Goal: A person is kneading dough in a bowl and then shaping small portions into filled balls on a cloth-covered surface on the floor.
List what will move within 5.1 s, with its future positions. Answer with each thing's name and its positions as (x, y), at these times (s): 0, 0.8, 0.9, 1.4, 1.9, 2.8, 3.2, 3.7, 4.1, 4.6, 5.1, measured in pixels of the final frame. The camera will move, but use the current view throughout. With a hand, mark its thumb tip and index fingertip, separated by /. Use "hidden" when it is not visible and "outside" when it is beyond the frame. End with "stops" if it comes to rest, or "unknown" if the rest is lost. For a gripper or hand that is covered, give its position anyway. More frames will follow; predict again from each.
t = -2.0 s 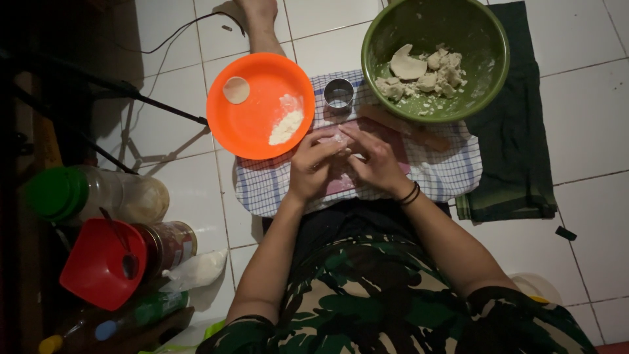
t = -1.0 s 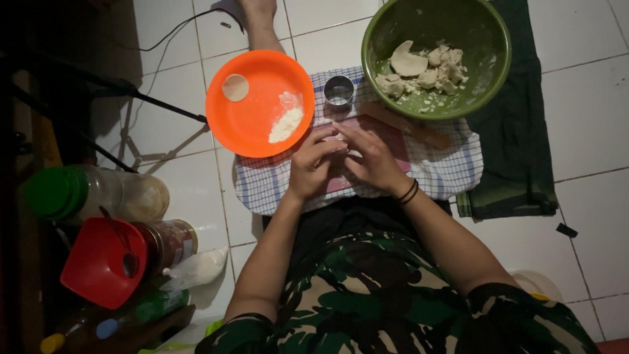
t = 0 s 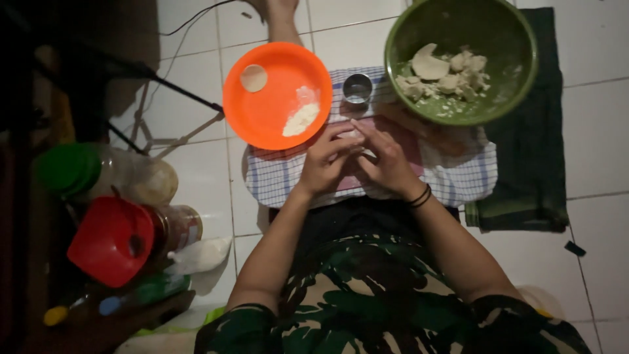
left hand: (356, 148)/(364, 141) (349, 144)/(351, 138) (350, 146)/(348, 137) (359, 151)/(358, 141) (361, 152)/(358, 140) (361, 155)/(358, 148) (362, 153)/(362, 145) (358, 151)/(361, 147) (356, 152)/(356, 145) (360, 151)/(357, 140) (360, 152)/(360, 145)
right hand: (357, 158)/(350, 124) (361, 154)/(362, 123) stops

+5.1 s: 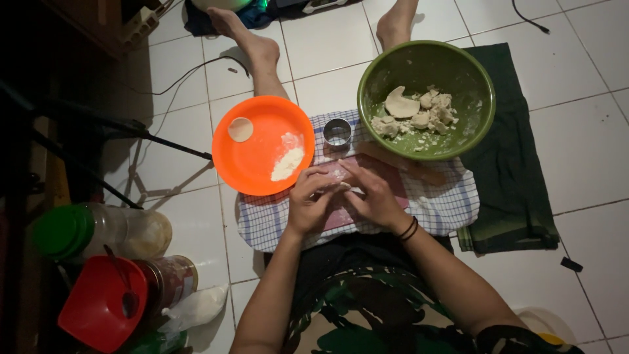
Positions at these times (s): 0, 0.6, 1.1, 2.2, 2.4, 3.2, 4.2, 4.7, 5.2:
right hand: (345, 194)/(339, 162) (350, 194)/(343, 163) (350, 193)/(343, 162) (345, 194)/(339, 159) (345, 195)/(336, 162) (348, 190)/(343, 162) (344, 187)/(341, 172) (346, 192)/(337, 170) (345, 184)/(348, 173)

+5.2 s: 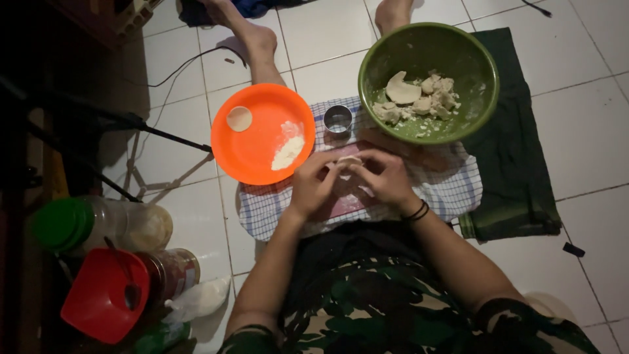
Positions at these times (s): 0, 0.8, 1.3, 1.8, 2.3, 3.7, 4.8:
small flattened piece of dough: (348, 162) (355, 142) (357, 139) (357, 141) (358, 144) (350, 147) (353, 141)
left hand: (345, 164)/(344, 159) (353, 137)/(352, 128) (355, 147)/(355, 139) (356, 145)/(356, 141) (356, 148)/(357, 140) (350, 146)/(348, 142) (347, 142)/(347, 138)
right hand: (349, 169)/(353, 158) (353, 157)/(361, 137) (361, 151)/(363, 138) (361, 148)/(363, 142) (353, 153)/(360, 130) (353, 151)/(355, 142) (352, 147)/(354, 136)

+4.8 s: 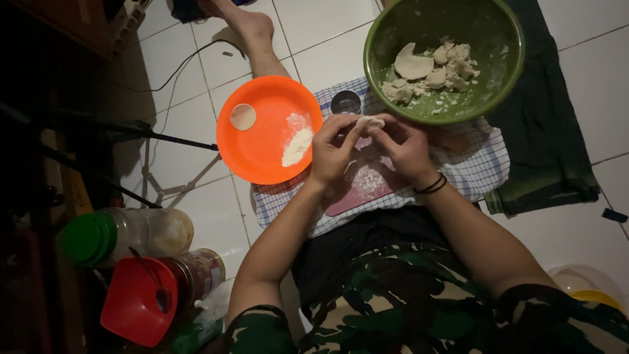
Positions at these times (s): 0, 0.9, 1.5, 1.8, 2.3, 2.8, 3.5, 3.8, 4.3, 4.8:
small flattened piece of dough: (370, 124) (369, 123) (366, 125) (367, 125) (370, 127) (370, 127) (368, 128) (364, 126) (361, 128) (357, 123)
right hand: (369, 130)/(370, 118) (372, 124)/(372, 109) (367, 130)/(369, 115) (365, 130)/(365, 116) (372, 128)/(369, 119) (369, 129)/(366, 118) (369, 137)/(370, 125) (360, 137)/(362, 116) (363, 142)/(361, 125) (357, 144)/(359, 118)

